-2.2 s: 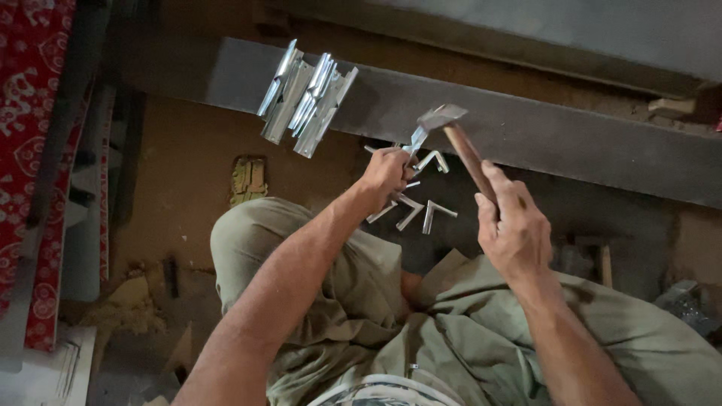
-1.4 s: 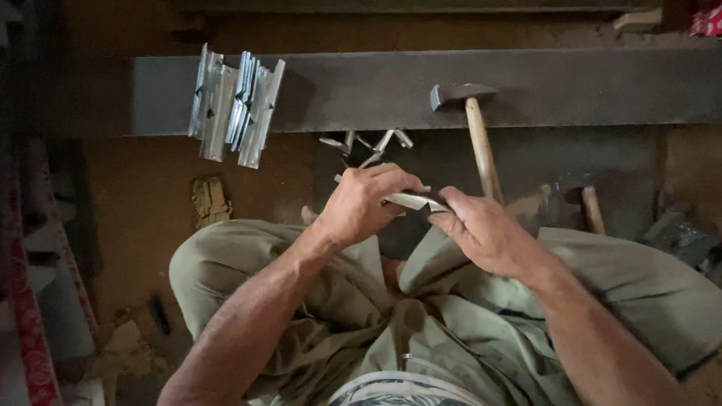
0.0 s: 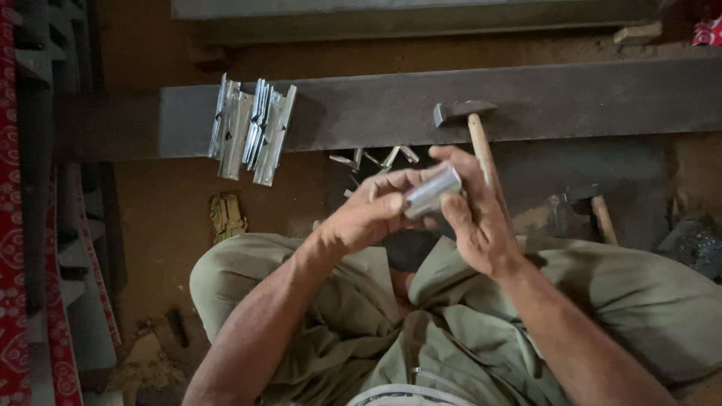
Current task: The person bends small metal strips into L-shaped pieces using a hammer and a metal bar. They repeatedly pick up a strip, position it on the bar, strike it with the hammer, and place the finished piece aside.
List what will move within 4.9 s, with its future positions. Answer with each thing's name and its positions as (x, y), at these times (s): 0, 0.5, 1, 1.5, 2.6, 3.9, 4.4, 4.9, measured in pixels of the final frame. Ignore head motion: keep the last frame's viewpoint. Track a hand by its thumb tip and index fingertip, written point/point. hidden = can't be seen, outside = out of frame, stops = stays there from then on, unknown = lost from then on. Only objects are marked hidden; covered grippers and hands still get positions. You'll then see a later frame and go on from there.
wooden-handled hammer: (485, 161) (491, 148) (446, 124) (465, 124) (494, 173) stops
notched silver metal strip: (432, 192) (385, 110) (391, 106) (389, 109) (444, 187) (324, 154) (305, 205) (305, 205)
notched silver metal strip: hidden hidden hidden hidden hidden hidden (219, 101) (203, 102)
small stack of silver metal strips: hidden hidden hidden hidden hidden hidden (219, 101) (203, 102)
left hand: (400, 195)/(436, 172) (396, 144)/(358, 97) (406, 141)/(354, 81) (404, 142)/(365, 92) (436, 193)/(431, 195) (267, 119)/(264, 111) (225, 124)/(203, 111) (210, 112)/(197, 114)
right hand: (448, 199)/(440, 160) (486, 173)/(499, 141) (457, 159)/(456, 122) (475, 150)/(476, 121) (441, 219)/(456, 221) (542, 184)/(552, 174) (520, 180)/(533, 168) (518, 185)/(534, 175)

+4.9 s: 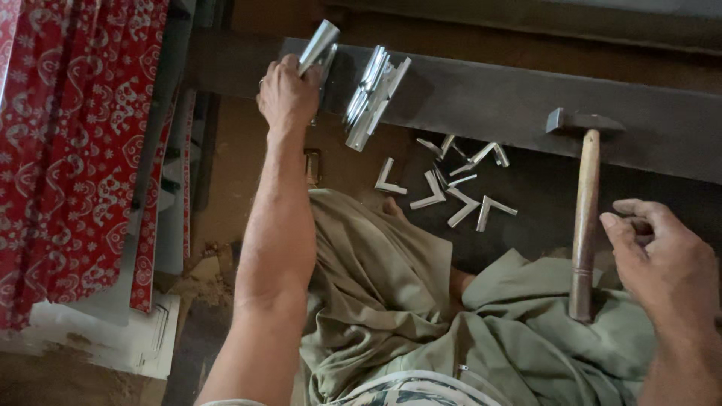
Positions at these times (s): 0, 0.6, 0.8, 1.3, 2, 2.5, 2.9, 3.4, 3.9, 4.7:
wooden-handled hammer: (587, 197) (587, 197) (587, 197) (587, 197) (616, 171) (576, 161) (555, 159) (583, 155) (549, 162) (584, 191)
notched silver metal strip: (308, 60) (467, 116) (489, 158) (453, 108) (478, 128) (475, 127) (477, 127) (475, 134) (470, 138) (515, 261)
small stack of silver metal strips: (308, 60) (466, 116) (486, 156) (385, 48) (403, 93) stops
left hand: (312, 70)/(299, 70) (451, 130)/(454, 109) (490, 165)/(495, 160) (395, 63)/(394, 38) (472, 128)/(466, 124) (468, 129)/(461, 127) (467, 127)/(460, 124) (467, 140)/(468, 157) (464, 139)/(465, 158) (494, 258)/(503, 241)
right hand: (610, 219)/(632, 213) (547, 174)/(543, 161) (523, 138)/(518, 141) (474, 74)/(472, 81) (606, 222)/(630, 195) (585, 209)/(596, 171) (575, 210)/(585, 173) (584, 205)/(608, 174) (563, 212)/(578, 177) (517, 280)/(522, 273)

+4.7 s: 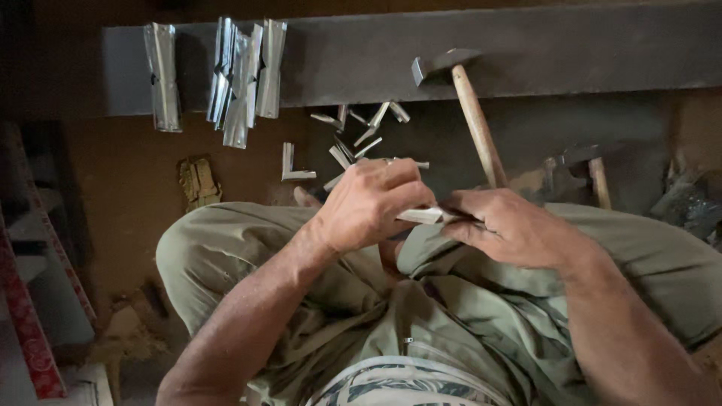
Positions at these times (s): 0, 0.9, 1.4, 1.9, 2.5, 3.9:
wooden-handled hammer: (479, 133) (479, 133) (479, 133) (479, 133) (479, 133) (441, 76)
notched silver metal strip: (438, 215) (414, 173) (414, 172) (424, 166) (437, 192) (385, 55)
right hand: (445, 233)/(449, 223) (423, 188)/(439, 174) (422, 188)/(437, 171) (432, 180)/(442, 159) (436, 205)/(451, 184) (474, 123)/(471, 82)

